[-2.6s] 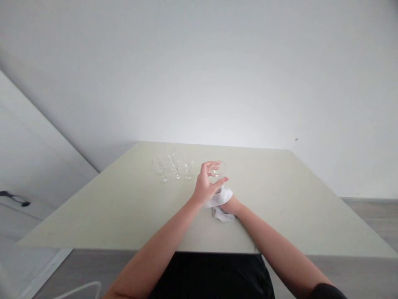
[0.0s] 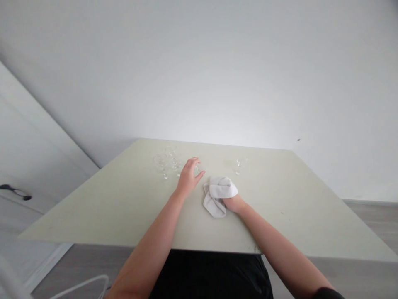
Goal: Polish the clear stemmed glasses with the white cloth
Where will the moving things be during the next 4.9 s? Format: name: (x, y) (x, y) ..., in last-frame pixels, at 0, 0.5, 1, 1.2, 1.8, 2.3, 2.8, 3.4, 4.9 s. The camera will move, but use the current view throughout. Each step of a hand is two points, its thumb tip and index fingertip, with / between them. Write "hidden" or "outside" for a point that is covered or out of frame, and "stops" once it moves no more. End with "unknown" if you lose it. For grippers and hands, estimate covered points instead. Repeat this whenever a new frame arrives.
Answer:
white cloth: hidden (219, 200) (224, 194) (224, 190) (227, 201) (226, 197) (226, 195) (226, 198) (230, 186)
clear stemmed glass: (198, 168) (212, 180) (217, 182) (218, 182) (220, 186) (219, 183) (220, 184) (220, 185) (221, 177)
left hand: (203, 172)/(201, 162) (217, 186)/(217, 169) (214, 193)/(223, 176) (217, 195)/(226, 179) (219, 196)/(235, 189) (218, 191)/(228, 180) (219, 190)/(228, 179) (220, 196)/(233, 189) (217, 182)/(212, 179)

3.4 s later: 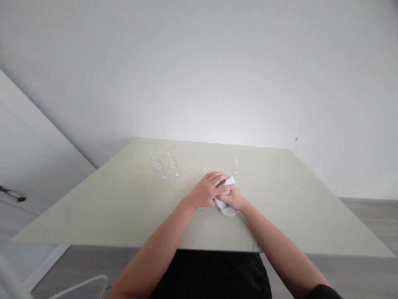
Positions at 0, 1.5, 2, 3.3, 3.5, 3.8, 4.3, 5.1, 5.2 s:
white cloth: (226, 197) (230, 185) (224, 186) (222, 189) (222, 190) (222, 188) (222, 189) (220, 185) (220, 185)
clear stemmed glass: (221, 184) (221, 176) (219, 179) (218, 179) (218, 180) (218, 180) stops
left hand: (220, 195)/(234, 188) (218, 181)/(212, 178) (212, 172)/(207, 186) (210, 171)/(209, 180) (212, 175)/(209, 184) (208, 167)/(208, 181) (207, 166)/(208, 181) (204, 164)/(205, 181) (203, 164)/(205, 181)
right hand: (216, 194)/(216, 187) (232, 174)/(230, 173) (222, 182)/(224, 178) (218, 186)/(221, 178) (219, 184)/(222, 179) (217, 189)/(221, 177) (217, 189)/(221, 178) (218, 194)/(221, 193) (219, 193)/(220, 191)

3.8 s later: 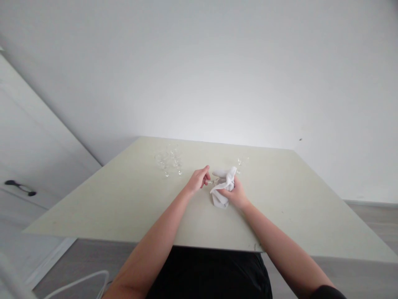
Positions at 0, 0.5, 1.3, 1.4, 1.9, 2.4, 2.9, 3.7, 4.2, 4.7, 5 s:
white cloth: (223, 187) (223, 188) (220, 184) (220, 184) (223, 187) (226, 194) (227, 197) (227, 196) (225, 198) stops
clear stemmed glass: (219, 179) (219, 180) (216, 179) (216, 180) (219, 182) (220, 187) (220, 188) (221, 189) (220, 187) (219, 187) (216, 183)
right hand: (218, 188)/(222, 177) (218, 188)/(222, 178) (218, 193)/(222, 192) (219, 192)/(221, 190) (228, 181)/(224, 177) (220, 189)/(218, 181) (221, 190)/(220, 182) (222, 192)/(219, 184) (219, 190)/(216, 183) (222, 186)/(218, 184) (224, 181)/(218, 182)

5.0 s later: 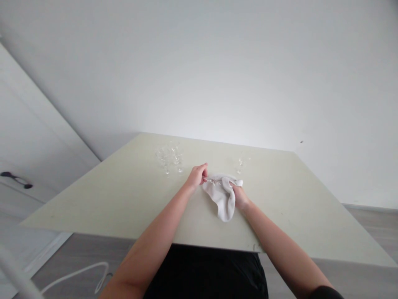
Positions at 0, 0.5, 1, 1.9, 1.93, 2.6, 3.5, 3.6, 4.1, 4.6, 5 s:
white cloth: (223, 195) (219, 184) (218, 189) (216, 197) (216, 196) (216, 204) (215, 196) (215, 197) (216, 196) (221, 190) (218, 194)
clear stemmed glass: (216, 182) (214, 172) (224, 178) (216, 176) (215, 177) (216, 178) (218, 176) (218, 175) (215, 173) (207, 168) (210, 170)
left hand: (207, 164)/(205, 176) (204, 162)/(202, 171) (224, 186)/(221, 185) (218, 180)/(222, 173) (219, 180)/(221, 171) (218, 181)/(219, 171) (219, 179)/(220, 170) (218, 179)/(221, 169) (218, 175)/(219, 166) (207, 164)/(206, 157) (211, 169)/(208, 157)

